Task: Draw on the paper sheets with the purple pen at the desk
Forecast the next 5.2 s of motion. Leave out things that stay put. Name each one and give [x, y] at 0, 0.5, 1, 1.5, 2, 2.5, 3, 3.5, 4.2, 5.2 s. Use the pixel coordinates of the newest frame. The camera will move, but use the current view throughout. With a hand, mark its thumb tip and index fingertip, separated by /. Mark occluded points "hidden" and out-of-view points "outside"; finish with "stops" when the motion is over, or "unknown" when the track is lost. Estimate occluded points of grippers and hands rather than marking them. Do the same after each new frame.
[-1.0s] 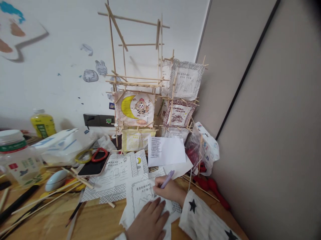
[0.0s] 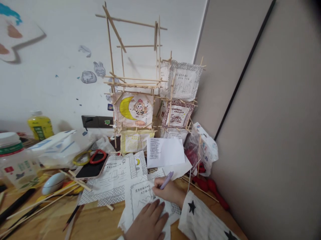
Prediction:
right hand: [154, 190]/[159, 192] [154, 190]/[159, 191] [153, 190]/[158, 192] [153, 190]/[157, 192] [153, 190]/[158, 191] [153, 190]/[158, 192] [153, 191]/[158, 192] [153, 192]/[157, 193] [149, 196]/[156, 194] [148, 199]/[156, 195]

